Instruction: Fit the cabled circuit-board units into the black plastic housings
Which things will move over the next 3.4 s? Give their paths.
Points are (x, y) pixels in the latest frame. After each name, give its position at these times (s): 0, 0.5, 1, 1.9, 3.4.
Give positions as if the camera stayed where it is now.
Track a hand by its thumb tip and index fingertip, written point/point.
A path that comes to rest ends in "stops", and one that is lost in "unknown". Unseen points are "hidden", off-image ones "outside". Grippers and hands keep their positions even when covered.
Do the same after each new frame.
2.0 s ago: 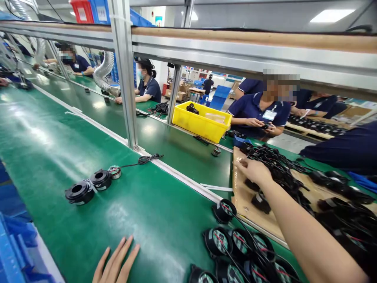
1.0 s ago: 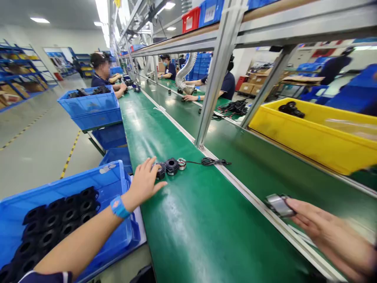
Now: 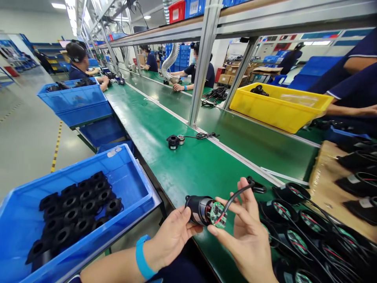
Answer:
cabled circuit-board unit: (216, 213) (208, 212) (203, 202) (213, 198) (195, 197)
black plastic housing: (197, 209) (198, 210) (199, 203) (209, 198) (195, 204)
left hand: (190, 208)/(201, 213) (190, 206)/(202, 212) (161, 189)/(166, 187) (161, 190)/(167, 187) (197, 210)/(197, 193)
right hand: (210, 223)/(217, 201) (194, 227)/(213, 203) (194, 207)/(206, 189) (199, 200)/(209, 185) (192, 206)/(196, 186)

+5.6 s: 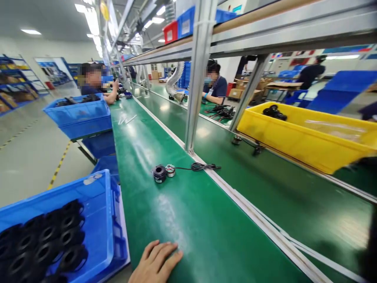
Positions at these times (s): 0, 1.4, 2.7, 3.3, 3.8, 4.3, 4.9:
cabled circuit-board unit: (237, 141) (238, 148) (179, 260) outside outside outside outside
left hand: outside/(182, 253) (162, 254)/(170, 237) outside/(173, 239) outside/(168, 280) outside/(173, 282) outside/(175, 279) (158, 191)/(158, 174)

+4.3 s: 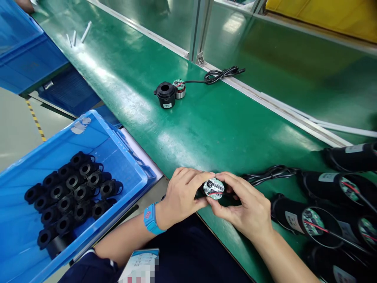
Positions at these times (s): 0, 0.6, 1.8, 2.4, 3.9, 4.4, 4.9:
black plastic housing: (166, 94) (167, 96) (194, 183) (193, 191) (200, 171) (201, 176) (198, 179)
cabled circuit-board unit: (214, 188) (209, 188) (215, 196) (202, 199) (203, 184) (204, 187) (199, 184)
left hand: (213, 195)/(213, 176) (171, 111)/(164, 87) (214, 219)/(191, 175) (200, 200)/(199, 177) (211, 194)/(199, 166) (215, 206)/(202, 173) (210, 205)/(197, 173)
right hand: (210, 194)/(218, 178) (212, 201)/(215, 180) (223, 207)/(223, 184) (206, 215)/(210, 188) outside/(310, 242) outside/(311, 244) (289, 251)/(279, 224)

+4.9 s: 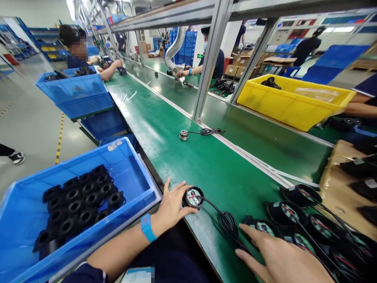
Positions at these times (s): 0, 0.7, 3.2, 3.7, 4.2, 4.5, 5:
black plastic housing: (193, 198) (215, 228) hidden hidden hidden hidden hidden
cabled circuit-board unit: (193, 197) (217, 230) hidden hidden hidden hidden hidden
cabled circuit-board unit: (184, 135) (184, 135) (184, 135) (184, 135) (184, 135) (184, 136) (212, 178)
black plastic housing: hidden hidden hidden hidden (112, 206) (112, 191) (186, 167)
black plastic housing: hidden hidden hidden hidden hidden (107, 175) (186, 151)
left hand: (199, 213)/(193, 189) (211, 239)/(191, 191) (224, 230)/(229, 208) (110, 192)/(107, 189) (106, 219)/(113, 207) (101, 192)/(108, 185) (181, 164)/(185, 156)
right hand: (246, 240)/(245, 231) outside/(225, 217) unknown

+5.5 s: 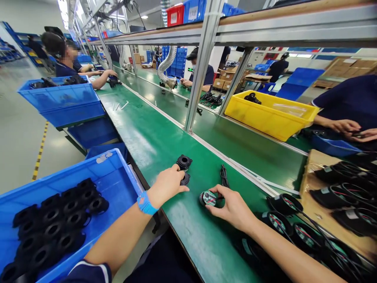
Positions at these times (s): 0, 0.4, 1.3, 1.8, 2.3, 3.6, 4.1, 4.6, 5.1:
cabled circuit-board unit: (209, 199) (224, 208) (214, 242) (200, 238) (204, 234) (190, 197) (179, 205) (177, 201) (180, 197)
black plastic housing: (184, 179) (182, 195) (188, 234) (185, 227) (187, 200) (178, 203) (170, 207) (174, 204) (179, 199)
left hand: (187, 188)/(182, 180) (172, 195)/(179, 189) (197, 253)/(193, 231) (195, 249)/(189, 209) (203, 257)/(197, 209) (187, 219)/(180, 177) (181, 225)/(182, 190) (184, 216)/(176, 191) (186, 212)/(178, 188)
right hand: (208, 204)/(210, 195) (223, 219)/(229, 205) (208, 253)/(215, 227) (197, 250)/(205, 223) (205, 250)/(209, 220) (192, 206)/(196, 192) (186, 210)/(185, 200) (192, 217)/(199, 186) (222, 214)/(224, 202)

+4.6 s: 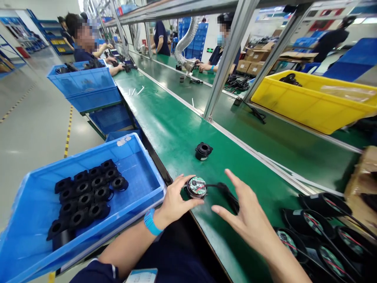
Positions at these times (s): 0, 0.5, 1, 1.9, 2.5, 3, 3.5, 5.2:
cabled circuit-board unit: (197, 186) (201, 183) (208, 187) (206, 187) (210, 193) (222, 210) outside hidden
black plastic housing: (195, 189) (199, 184) (207, 189) (206, 189) (208, 195) (225, 213) hidden hidden
left hand: (204, 201)/(196, 177) (207, 198)/(198, 174) (214, 204)/(206, 178) (217, 206)/(208, 178) (218, 209)/(209, 184) (234, 230)/(208, 168) outside/(277, 194) unknown
right hand: (213, 203)/(224, 173) (251, 204)/(253, 193) (265, 217)/(266, 197) (284, 236)/(278, 209) (279, 238)/(270, 225) (229, 228)/(231, 192) outside (320, 143)/(334, 141)

